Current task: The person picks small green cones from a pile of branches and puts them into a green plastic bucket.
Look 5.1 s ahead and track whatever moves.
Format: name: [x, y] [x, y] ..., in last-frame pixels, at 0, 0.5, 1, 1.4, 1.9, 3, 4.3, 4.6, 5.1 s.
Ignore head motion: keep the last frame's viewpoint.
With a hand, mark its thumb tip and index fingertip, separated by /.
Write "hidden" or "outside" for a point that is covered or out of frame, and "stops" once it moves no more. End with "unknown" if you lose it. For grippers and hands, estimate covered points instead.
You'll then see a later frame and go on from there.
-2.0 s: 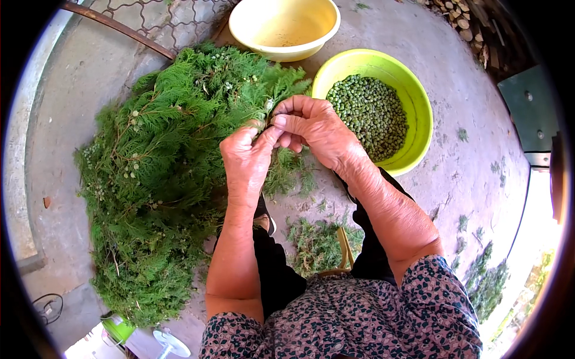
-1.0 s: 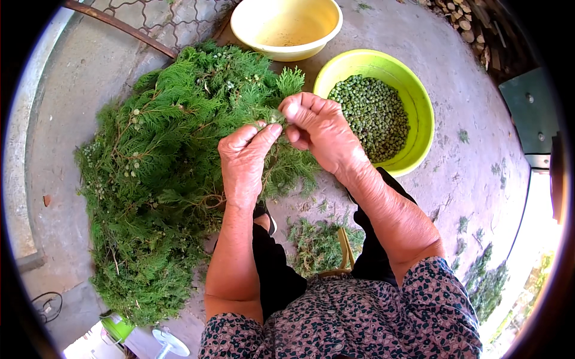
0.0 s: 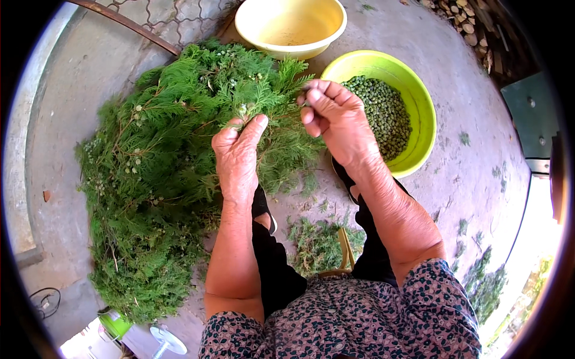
leafy cypress branch: [270, 112] [284, 135] [279, 142] [288, 130] [268, 118] [248, 93] [231, 102] stops
left hand: [259, 117]/[260, 118] [290, 132]/[285, 132] [287, 136]/[285, 144] [267, 120]/[272, 128] [230, 107]/[242, 112] [244, 112]/[247, 112] [264, 122]/[245, 105] [263, 122]/[251, 113] [257, 119]/[256, 117]
right hand: [312, 89]/[305, 89] [295, 112]/[289, 109] [282, 127]/[275, 121] [338, 80]/[335, 74] [304, 129]/[301, 96] [304, 97]/[301, 86] [277, 123]/[274, 117] [283, 116]/[278, 114] [277, 119]/[273, 121]

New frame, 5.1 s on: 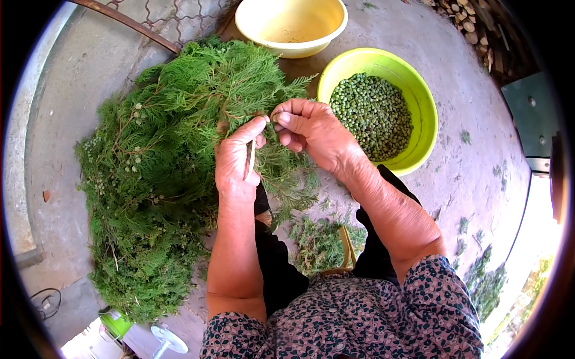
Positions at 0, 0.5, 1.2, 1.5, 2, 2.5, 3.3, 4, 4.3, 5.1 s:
leafy cypress branch: [235, 99] [239, 95] [217, 95] [238, 65] [314, 51] [333, 48] hidden hidden hidden hidden
cypress branch with green cones: hidden [289, 177] [289, 177] [289, 177] [289, 177] [289, 177] [289, 177] [289, 177] [289, 177] [263, 151]
left hand: [258, 116]/[258, 114] [202, 114]/[213, 115] [261, 110]/[261, 104] [252, 110]/[241, 94] [289, 127]/[296, 128] [296, 148]/[296, 147] [269, 149]/[271, 145] [188, 155]/[191, 151] [182, 154]/[188, 148] [236, 149]/[246, 150]
right hand: [279, 117]/[275, 119] [372, 71]/[375, 59] [280, 147]/[279, 139] [295, 129]/[288, 125] [333, 96]/[328, 89] [349, 103]/[345, 104] [521, 273]/[519, 273] [340, 147]/[339, 142] [326, 164]/[328, 161] [308, 145]/[305, 141]

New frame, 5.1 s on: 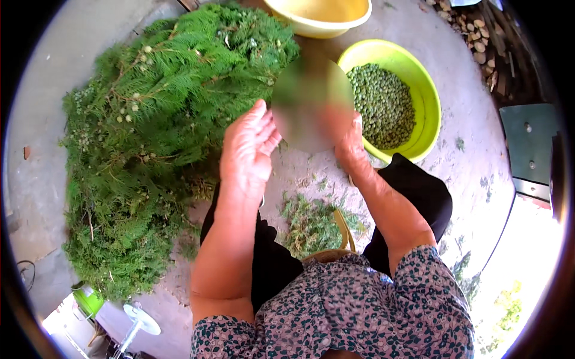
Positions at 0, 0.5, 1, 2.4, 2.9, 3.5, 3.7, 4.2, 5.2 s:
cypress branch with green cones: [281, 115] [266, 80] [259, 79] [290, 84] [298, 82] [301, 84] [309, 84] [310, 82] [288, 79]
handful of small green cones: hidden hidden hidden hidden hidden hidden [334, 92] [335, 88] [372, 79]
left hand: [263, 102]/[267, 108] [270, 83]/[269, 77] [272, 81]/[260, 74] [300, 81]/[297, 81] [312, 89]/[306, 86] [319, 89]/[313, 83] [321, 92]/[319, 87] [320, 89]/[319, 85] [300, 80]/[298, 80]
right hand: [328, 117]/[325, 113] [307, 140]/[306, 133] [337, 66]/[330, 62] [317, 88]/[317, 83] [334, 66]/[331, 71] [335, 71]/[330, 77] [340, 69]/[336, 79] [346, 68]/[338, 78] [386, 64]/[370, 63]

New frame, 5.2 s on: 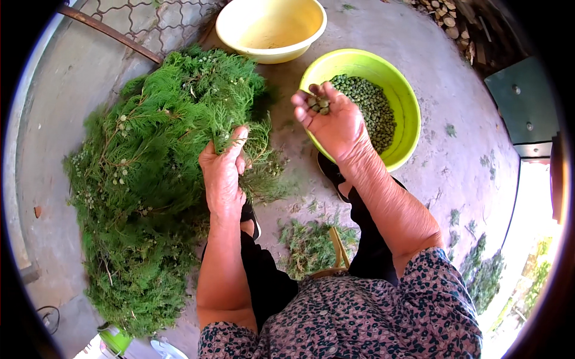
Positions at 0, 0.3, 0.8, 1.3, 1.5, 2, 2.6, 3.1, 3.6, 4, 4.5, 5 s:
cypress branch with green cones: [235, 130] [242, 127] [258, 129] [259, 123] [262, 126] [267, 134] [263, 123] [259, 132] [265, 137] [263, 138] [266, 144] [265, 144]
left hand: [243, 131]/[243, 130] [250, 131]/[244, 128] [270, 138]/[266, 133] [272, 137]/[263, 141] [276, 138]/[271, 134] [278, 142]/[277, 135] [269, 137]/[267, 134] [266, 138]/[262, 136] [270, 149]/[272, 140] [268, 142]/[267, 141] [273, 146]/[265, 146] [268, 148]/[269, 145]
right hand: [328, 85]/[314, 88] [389, 76]/[365, 77] [279, 136]/[273, 118] [278, 125]/[276, 131] [298, 111]/[292, 119] [295, 120]/[288, 112] [283, 130]/[281, 131] [318, 94]/[313, 94] [284, 133]/[278, 118] [288, 116]/[284, 118] [291, 119]/[288, 128] [284, 121]/[278, 126]

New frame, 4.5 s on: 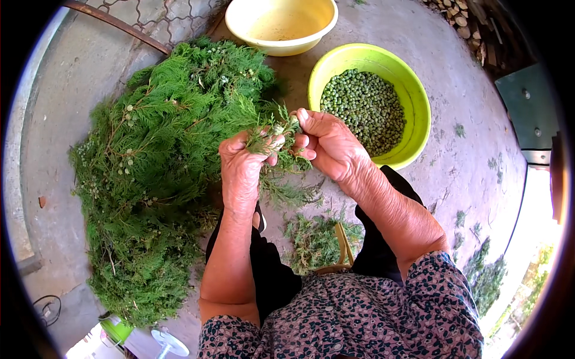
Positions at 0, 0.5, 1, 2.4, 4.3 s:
cypress branch with green cones: [274, 136] [273, 136] [279, 146] [285, 113] hidden
left hand: [281, 138]/[273, 138] [276, 140]/[277, 137] [275, 148]/[283, 141] [284, 143]/[288, 132] [184, 154]/[180, 144]
right hand: [300, 111]/[297, 120] [293, 113]/[287, 118] [304, 109]/[296, 123] [304, 109]/[302, 89] [483, 156]/[482, 150]

